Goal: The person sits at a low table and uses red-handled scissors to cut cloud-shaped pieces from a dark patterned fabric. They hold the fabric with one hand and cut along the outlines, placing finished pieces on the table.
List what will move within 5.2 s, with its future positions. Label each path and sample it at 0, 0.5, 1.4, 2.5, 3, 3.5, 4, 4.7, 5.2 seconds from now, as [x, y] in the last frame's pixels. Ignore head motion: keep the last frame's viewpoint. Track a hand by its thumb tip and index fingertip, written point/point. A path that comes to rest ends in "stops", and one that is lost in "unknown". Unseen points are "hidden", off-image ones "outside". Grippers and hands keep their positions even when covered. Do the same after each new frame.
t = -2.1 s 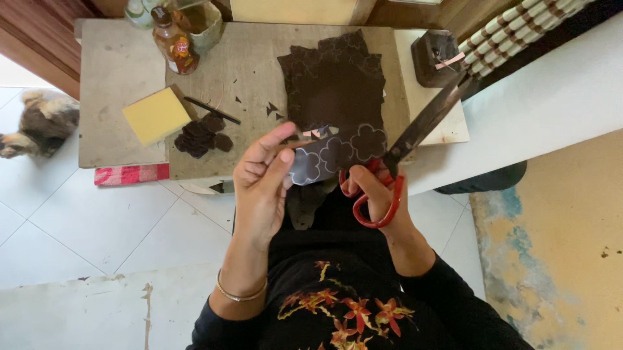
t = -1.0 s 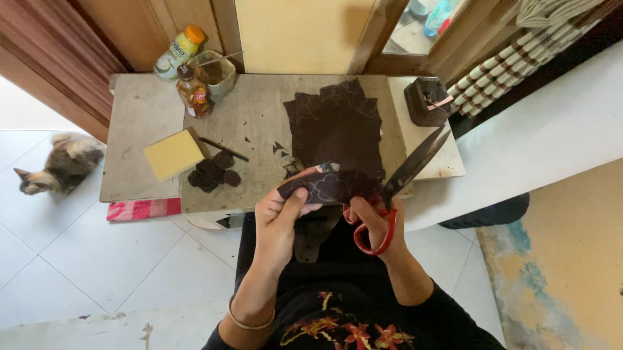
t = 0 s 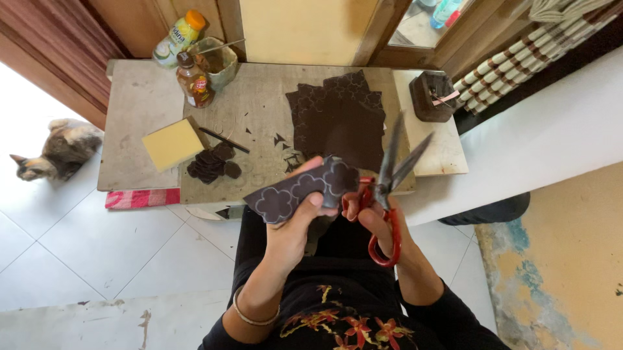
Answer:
red-handled scissors: [382, 192] [343, 224] [344, 222] [344, 217] [347, 217] [349, 218] [342, 219] [338, 217] [339, 198]
dark fabric strip with cloud outlines: [304, 191] [292, 189] [300, 193] [297, 199] [292, 207] [289, 206] [285, 205] [279, 195] [278, 149]
small dark fabric cloud cutout: hidden hidden hidden [341, 171] [342, 175] [339, 175] [334, 180] [326, 179] [301, 161]
left hand: [318, 197]/[315, 166] [310, 192]/[297, 157] [321, 195]/[301, 160] [322, 201]/[304, 166] [322, 205]/[303, 167] [318, 205]/[303, 168] [316, 197]/[298, 156] [310, 194]/[302, 154] [292, 154]/[292, 141]
right hand: [366, 215]/[353, 196] [339, 262]/[326, 235] [361, 252]/[341, 244] [358, 257]/[349, 247] [359, 258]/[354, 245] [363, 258]/[365, 246] [350, 255]/[356, 247] [337, 240]/[345, 246] [343, 205]/[333, 224]

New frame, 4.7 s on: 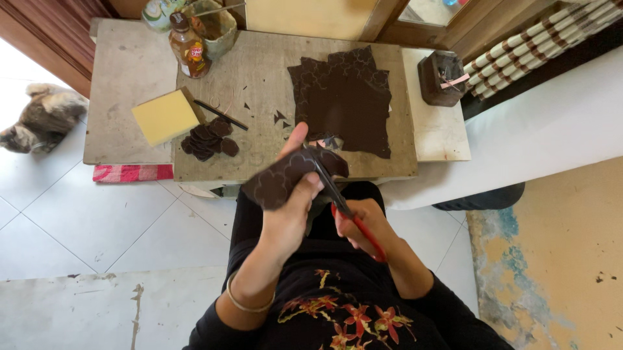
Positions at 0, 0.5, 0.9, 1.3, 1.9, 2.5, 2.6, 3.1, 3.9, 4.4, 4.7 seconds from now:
red-handled scissors: [340, 201] [340, 182] [354, 192] [353, 205] [350, 205] [349, 205] [348, 206] [349, 205] [353, 207] [360, 193] [351, 189]
dark fabric strip with cloud outlines: [282, 178] [278, 128] [291, 148] [305, 167] [301, 176] [301, 182] [301, 183] [302, 183] [308, 178] [299, 169] [284, 156]
small dark fabric cloud cutout: [333, 163] [306, 142] [286, 126] stops
left hand: [316, 178]/[308, 136] [293, 133]/[292, 119] [312, 161]/[313, 137] [334, 183]/[320, 147] [334, 192]/[315, 151] [337, 193]/[319, 156] [336, 194]/[319, 156] [335, 196]/[323, 158] [337, 194]/[330, 156] [324, 179]/[315, 150] [273, 161]/[293, 137]
right hand: [339, 225]/[344, 231] [344, 189]/[331, 207] [348, 207]/[337, 202] [347, 233]/[335, 211] [368, 247]/[346, 230] [363, 249]/[349, 237] [362, 247]/[349, 237] [378, 250]/[342, 235] [380, 242]/[343, 234] [377, 215]/[340, 211] [340, 207]/[343, 193]

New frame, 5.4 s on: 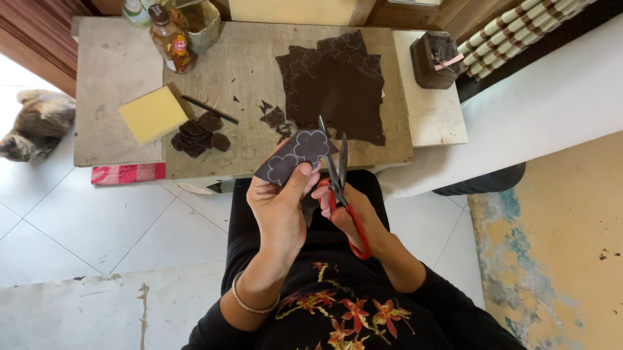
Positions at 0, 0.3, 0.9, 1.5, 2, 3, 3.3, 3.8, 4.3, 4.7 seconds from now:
red-handled scissors: [339, 192] [333, 186] [330, 185] [334, 185] [338, 184] [356, 170] [381, 170] [379, 174] [349, 181] [328, 200]
dark fabric strip with cloud outlines: [297, 156] [298, 159] [296, 163] [296, 165] [293, 164] [286, 156] [318, 172] [322, 182] [295, 152] [300, 155]
left hand: [305, 166]/[294, 145] [310, 166]/[307, 155] [307, 172]/[301, 162] [305, 174]/[299, 161] [302, 174]/[295, 160] [296, 168]/[284, 144] [313, 185]/[296, 136] [313, 181]/[308, 152] [286, 165]/[278, 143] [303, 168]/[285, 146]
right hand: [329, 212]/[320, 197] [325, 208]/[316, 197] [320, 208]/[317, 202] [346, 216]/[317, 205] [353, 214]/[331, 208] [360, 187]/[334, 185] [357, 184]/[353, 171] [351, 185]/[353, 184] [354, 207]/[328, 186] [336, 239]/[310, 206]

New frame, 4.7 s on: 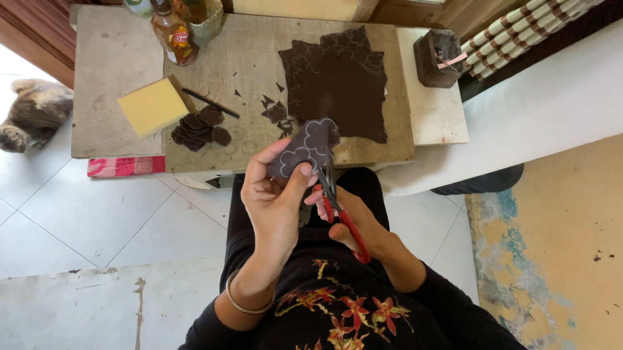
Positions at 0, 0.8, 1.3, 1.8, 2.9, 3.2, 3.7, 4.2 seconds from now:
red-handled scissors: [330, 196] [333, 194] [335, 193] [338, 193] [322, 159] [316, 155] stops
dark fabric strip with cloud outlines: [304, 151] [309, 157] [307, 160] [300, 167] [285, 131] stops
small dark fabric cloud cutout: hidden hidden [335, 139] [337, 145] [312, 119] [311, 122] [309, 125] [307, 128]
left hand: [306, 164]/[289, 142] [314, 170]/[298, 147] [316, 173]/[298, 146] [315, 175]/[297, 149] [296, 135]/[291, 118] [297, 134]/[293, 121] stops
right hand: [338, 236]/[311, 203] [353, 229]/[318, 207] [359, 227]/[319, 198] [364, 229]/[342, 218] [326, 164]/[336, 188] [319, 158]/[328, 183] [327, 157]/[319, 189] [327, 156]/[314, 188]

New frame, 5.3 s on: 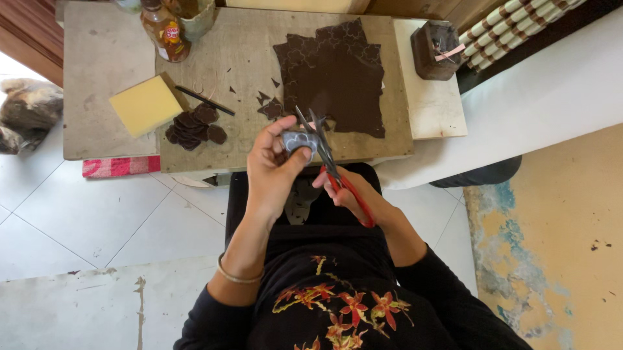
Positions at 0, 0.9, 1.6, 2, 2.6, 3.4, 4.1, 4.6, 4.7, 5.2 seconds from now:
red-handled scissors: [332, 170] [339, 194] [340, 197] [340, 195] [340, 193] [348, 172] [338, 188] [337, 188] [337, 188] [331, 178]
dark fabric strip with cloud outlines: [300, 143] [308, 171] [310, 174] [309, 173] [307, 167] [292, 154] [300, 162] [300, 163] [299, 164] [298, 142]
left hand: [307, 151]/[294, 120] [321, 179]/[297, 133] [323, 183]/[294, 132] [321, 182]/[294, 128] [320, 178]/[293, 126] [304, 157]/[296, 151] [312, 167]/[308, 172] [312, 170]/[310, 174] [310, 170]/[309, 173] [309, 150]/[307, 148]
right hand: [338, 199]/[319, 186] [372, 239]/[325, 214] [376, 243]/[329, 221] [379, 238]/[347, 228] [374, 231]/[349, 225] [356, 203]/[335, 188] [360, 229]/[328, 203] [365, 228]/[340, 213] [367, 227]/[347, 214] [345, 206]/[330, 206]

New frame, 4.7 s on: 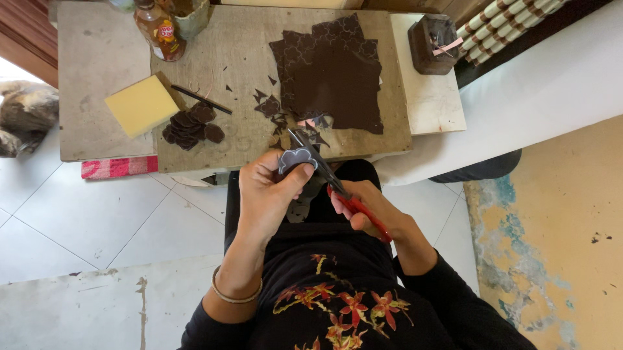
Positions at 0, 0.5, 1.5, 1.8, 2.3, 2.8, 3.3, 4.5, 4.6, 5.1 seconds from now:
red-handled scissors: [336, 185] [330, 175] [338, 159] [358, 148] [363, 166] [337, 187] [333, 189] [333, 191] [334, 191] [345, 175]
dark fabric strip with cloud outlines: [297, 161] [295, 139] [286, 131] [311, 166] [308, 158] [305, 159] [303, 162] [301, 161] [300, 160] [302, 156]
left hand: [308, 167]/[307, 171] [306, 147]/[305, 145] [287, 138]/[291, 130] [304, 170]/[315, 145] [319, 163]/[317, 158] [319, 164]/[313, 157] [317, 165]/[310, 159] [315, 164]/[310, 157] [314, 164]/[309, 158] [283, 154]/[300, 148]
right hand: [366, 224]/[346, 211] [344, 203]/[329, 203] [342, 173]/[330, 182] [333, 172]/[333, 166] [364, 197]/[347, 164] [339, 225]/[328, 206] [345, 232]/[326, 211] [358, 224]/[340, 223] [356, 224]/[341, 223] [334, 202]/[331, 173]

